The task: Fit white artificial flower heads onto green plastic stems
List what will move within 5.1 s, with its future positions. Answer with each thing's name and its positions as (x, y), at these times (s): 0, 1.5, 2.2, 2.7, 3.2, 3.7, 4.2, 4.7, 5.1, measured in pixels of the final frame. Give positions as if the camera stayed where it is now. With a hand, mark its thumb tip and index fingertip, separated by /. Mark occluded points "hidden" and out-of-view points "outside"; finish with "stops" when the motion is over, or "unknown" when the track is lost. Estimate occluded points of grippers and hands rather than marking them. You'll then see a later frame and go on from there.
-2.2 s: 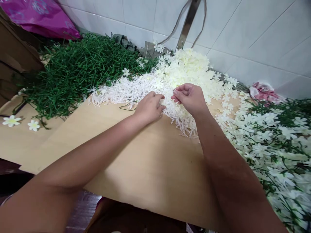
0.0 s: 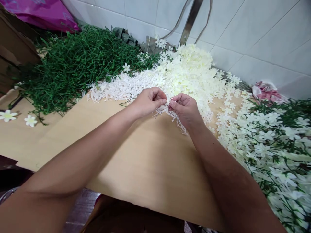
green plastic stem: (124, 104) (160, 105) (158, 110) (154, 118) (153, 120) (153, 118) (155, 118) (156, 114) (155, 120)
white flower head: (168, 102) (166, 105) (163, 106) (159, 114) (159, 116) (159, 115) (161, 114) (162, 113) (163, 116)
left hand: (164, 102)/(164, 101) (158, 104)/(159, 108) (161, 108)/(158, 113) (159, 115)/(154, 119) (160, 118)/(153, 121) (159, 115)/(152, 120) (167, 115)/(157, 120) (167, 113)/(157, 118) (166, 117)/(155, 122)
right hand: (168, 101)/(172, 101) (167, 102)/(170, 104) (162, 107)/(166, 107) (157, 115)/(162, 115) (156, 118)/(163, 116) (156, 117)/(163, 115) (159, 117)/(163, 113) (161, 114)/(165, 112) (158, 120)/(164, 115)

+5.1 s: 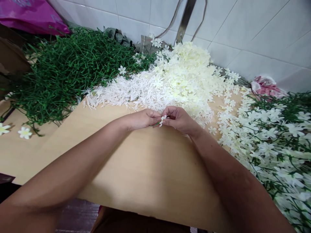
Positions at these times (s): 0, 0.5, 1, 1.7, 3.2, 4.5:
green plastic stem: (156, 124) (154, 128) (174, 149) stops
white flower head: (163, 120) (166, 125) (169, 135) stops
white flower head: hidden hidden hidden hidden (167, 113) (169, 107)
left hand: (166, 121)/(155, 126) (166, 126)/(157, 133) (160, 117)/(155, 124) (182, 104)/(181, 96) (168, 111)/(169, 110) (169, 105)/(164, 108)
right hand: (159, 125)/(165, 119) (163, 128)/(166, 123) (165, 109)/(163, 111) (197, 87)/(203, 89) (168, 115)/(173, 117) (166, 106)/(174, 107)

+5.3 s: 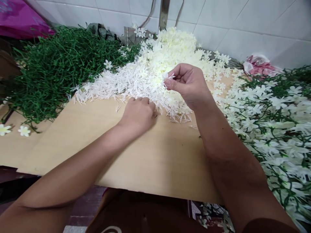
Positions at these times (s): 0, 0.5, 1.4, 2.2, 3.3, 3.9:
green plastic stem: (154, 114) (150, 101) (144, 104) (147, 106) (148, 106) (146, 108)
white flower head: hidden hidden (151, 106) (154, 107) (155, 111) (153, 112)
white flower head: (166, 79) (154, 94) (150, 96) (150, 101) (150, 102) (150, 104)
left hand: (157, 112)/(150, 113) (148, 102)/(147, 102) (148, 95)/(143, 100) (148, 97)/(144, 102) (150, 99)/(147, 105) (149, 99)/(145, 107)
right hand: (159, 80)/(170, 81) (152, 96)/(158, 94) (145, 98)/(154, 97) (152, 103)/(150, 103) (148, 105)/(152, 104) (145, 108)/(151, 104)

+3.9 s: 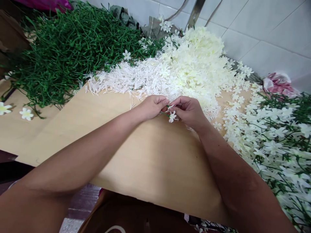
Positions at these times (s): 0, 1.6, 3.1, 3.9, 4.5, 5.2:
white flower head: hidden hidden hidden (163, 83) (168, 90) (167, 91)
left hand: (169, 101)/(164, 110) (171, 101)/(172, 112) (174, 91)/(176, 91) (163, 86)/(162, 82) (166, 92)/(166, 87) (167, 94)/(167, 89)
right hand: (165, 111)/(171, 108) (223, 66)/(218, 79) (190, 83)/(191, 81) (186, 84)/(184, 81) (183, 80)/(184, 79) (177, 80)/(184, 80)

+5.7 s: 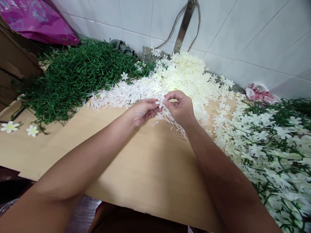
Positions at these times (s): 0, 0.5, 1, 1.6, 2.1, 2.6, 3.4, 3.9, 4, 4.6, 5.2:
white flower head: (161, 102) (161, 101) (160, 102) (162, 101) (161, 104) (165, 105) (162, 115) (164, 117) (164, 117) (160, 122) (159, 126)
green plastic stem: hidden hidden hidden hidden hidden hidden (144, 133) (145, 135) (144, 135) (144, 138) (144, 141)
left hand: (158, 105)/(158, 102) (161, 100)/(159, 100) (161, 103)/(160, 102) (158, 100)/(161, 98) (159, 105)/(159, 105) (113, 86)/(119, 86) (161, 115)/(156, 122) (164, 116)/(159, 125) (164, 115)/(159, 125) (164, 120)/(156, 127) (163, 122)/(155, 129)
right hand: (164, 102)/(166, 101) (163, 101)/(165, 102) (163, 102)/(163, 103) (162, 102)/(167, 102) (159, 104)/(163, 101) (161, 105)/(166, 103) (165, 111)/(167, 110) (166, 117)/(168, 117) (166, 118)/(168, 117) (158, 126)/(164, 123) (158, 129)/(164, 126)

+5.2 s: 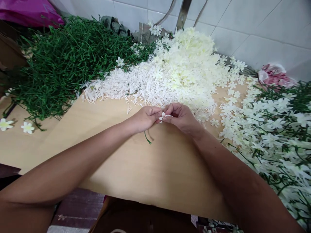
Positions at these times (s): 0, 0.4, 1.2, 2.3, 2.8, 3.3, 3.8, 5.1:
white flower head: (162, 117) (164, 115) (163, 111) (159, 115) (160, 115) (161, 114) (162, 113) (179, 125)
green plastic stem: (146, 134) (145, 132) (143, 130) (143, 131) (141, 131) (142, 131) (143, 132) (164, 141)
left hand: (166, 113)/(157, 121) (164, 109)/(157, 118) (162, 104)/(155, 114) (162, 109)/(154, 116) (162, 110)/(155, 117) (162, 110)/(155, 117) (162, 111)/(155, 118) (157, 99)/(160, 101)
right hand: (161, 121)/(168, 117) (162, 116)/(168, 114) (163, 113)/(165, 110) (162, 115)/(163, 117) (162, 115)/(164, 117) (156, 115)/(163, 114) (158, 114)/(164, 113) (177, 93)/(174, 95)

